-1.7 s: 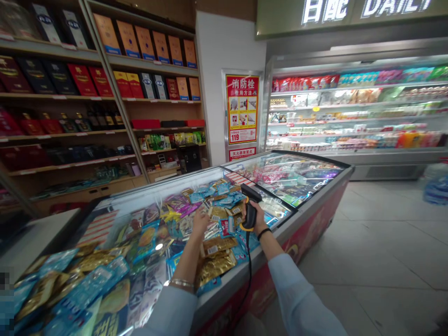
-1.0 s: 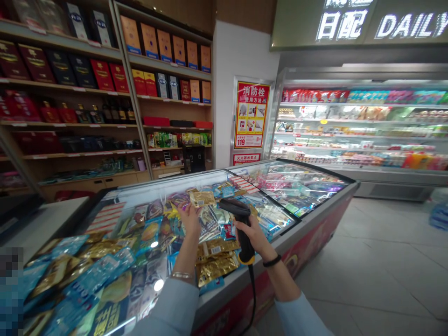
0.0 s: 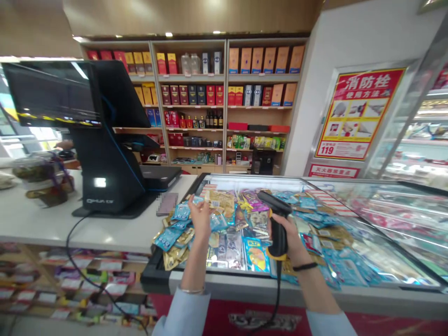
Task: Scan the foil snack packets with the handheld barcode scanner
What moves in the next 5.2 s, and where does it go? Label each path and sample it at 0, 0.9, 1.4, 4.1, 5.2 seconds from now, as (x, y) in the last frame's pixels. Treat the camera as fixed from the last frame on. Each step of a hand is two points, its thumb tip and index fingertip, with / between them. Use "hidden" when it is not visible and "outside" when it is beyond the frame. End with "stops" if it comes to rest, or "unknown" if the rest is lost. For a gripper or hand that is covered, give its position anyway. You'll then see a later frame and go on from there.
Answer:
black and yellow barcode scanner: (278, 224) (216, 214) (215, 216) (314, 211) (352, 238)
gold foil snack packet: (219, 199) (179, 214) (181, 220) hidden (196, 217)
left hand: (208, 200)/(194, 194) (170, 218)/(167, 217) (174, 221)/(170, 219) unknown
right hand: (270, 213)/(269, 219) (214, 206)/(212, 214) (213, 207)/(211, 213) (314, 198)/(306, 202) (356, 230)/(344, 230)

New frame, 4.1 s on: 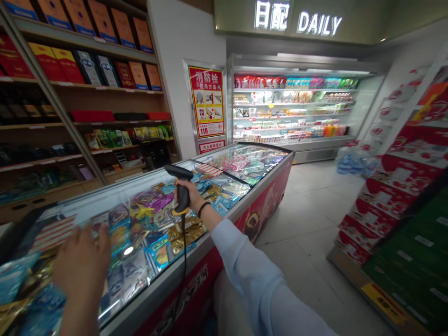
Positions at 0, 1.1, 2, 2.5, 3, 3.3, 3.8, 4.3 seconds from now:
black and yellow barcode scanner: (182, 189) (215, 192) (208, 192) (206, 201) (202, 188) (196, 194) stops
small blue and red snack packet: hidden (198, 207) (165, 203) (148, 202) (139, 184) (143, 190) (142, 189) (152, 200)
right hand: (177, 179)/(174, 185) (215, 186)/(211, 189) (207, 185)/(201, 189) (202, 196)/(195, 200) (197, 186)/(195, 187) (191, 193)/(191, 193) stops

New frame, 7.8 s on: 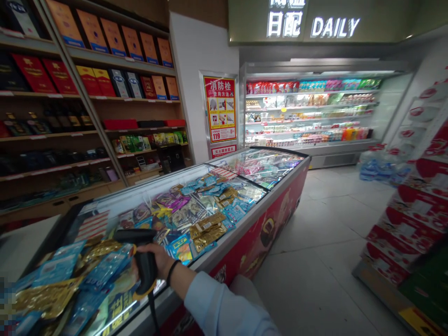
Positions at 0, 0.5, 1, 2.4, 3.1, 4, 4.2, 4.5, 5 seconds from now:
black and yellow barcode scanner: (143, 259) (201, 203) (228, 192) (228, 193) (226, 190) (226, 193) (226, 192) (212, 198) (132, 236)
gold foil snack packet: hidden hidden hidden (195, 204) (191, 179) (184, 177) (184, 179) (161, 189) (56, 275)
right hand: (137, 246)/(130, 258) (197, 194)/(190, 200) (227, 185)/(222, 189) (226, 188)/(221, 191) (224, 184)/(219, 188) (223, 187)/(219, 192) (224, 186)/(219, 191) (209, 191)/(204, 196) (126, 226)/(120, 236)

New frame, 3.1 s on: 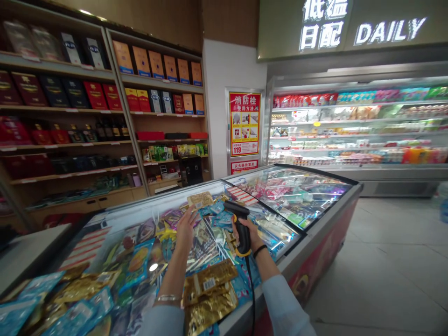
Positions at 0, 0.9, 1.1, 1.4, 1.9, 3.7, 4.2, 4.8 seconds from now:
black and yellow barcode scanner: (241, 227) (241, 232) (241, 231) (219, 243) (99, 289) (149, 255) (245, 233) (249, 237)
gold foil snack packet: (200, 201) (192, 198) (192, 201) (160, 214) (17, 313) (7, 323) stops
left hand: (190, 211)/(193, 209) (178, 211)/(184, 205) (174, 209)/(180, 202) (121, 226)/(133, 215) outside (69, 257)/(62, 255) (214, 224)/(213, 223) (214, 220)/(221, 218)
right hand: (239, 219)/(232, 221) (237, 222)/(231, 226) (239, 222)/(232, 227) (215, 232)/(209, 236) (94, 273)/(87, 283) (148, 239)/(142, 247) (245, 224)/(239, 228) (247, 227)/(242, 231)

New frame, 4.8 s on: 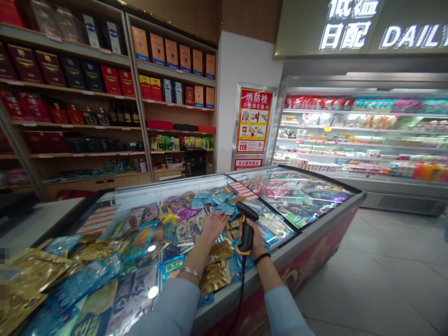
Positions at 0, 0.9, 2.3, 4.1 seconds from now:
black and yellow barcode scanner: (247, 228) (245, 221) (238, 223) (116, 262)
left hand: (215, 210)/(222, 209) (195, 200)/(200, 192) (199, 202)/(200, 195) unknown
right hand: (246, 219)/(241, 223) (246, 212)/(238, 216) (237, 213)/(230, 218) (118, 244)/(108, 253)

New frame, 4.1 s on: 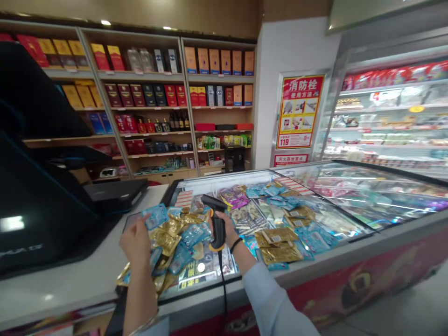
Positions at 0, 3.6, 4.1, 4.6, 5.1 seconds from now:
black and yellow barcode scanner: (217, 222) (300, 211) (301, 213) (313, 210) (313, 211)
right hand: (217, 211)/(210, 216) (303, 204)/(294, 206) (302, 205)/(295, 208) (313, 202)/(306, 205) (314, 202)/(306, 205)

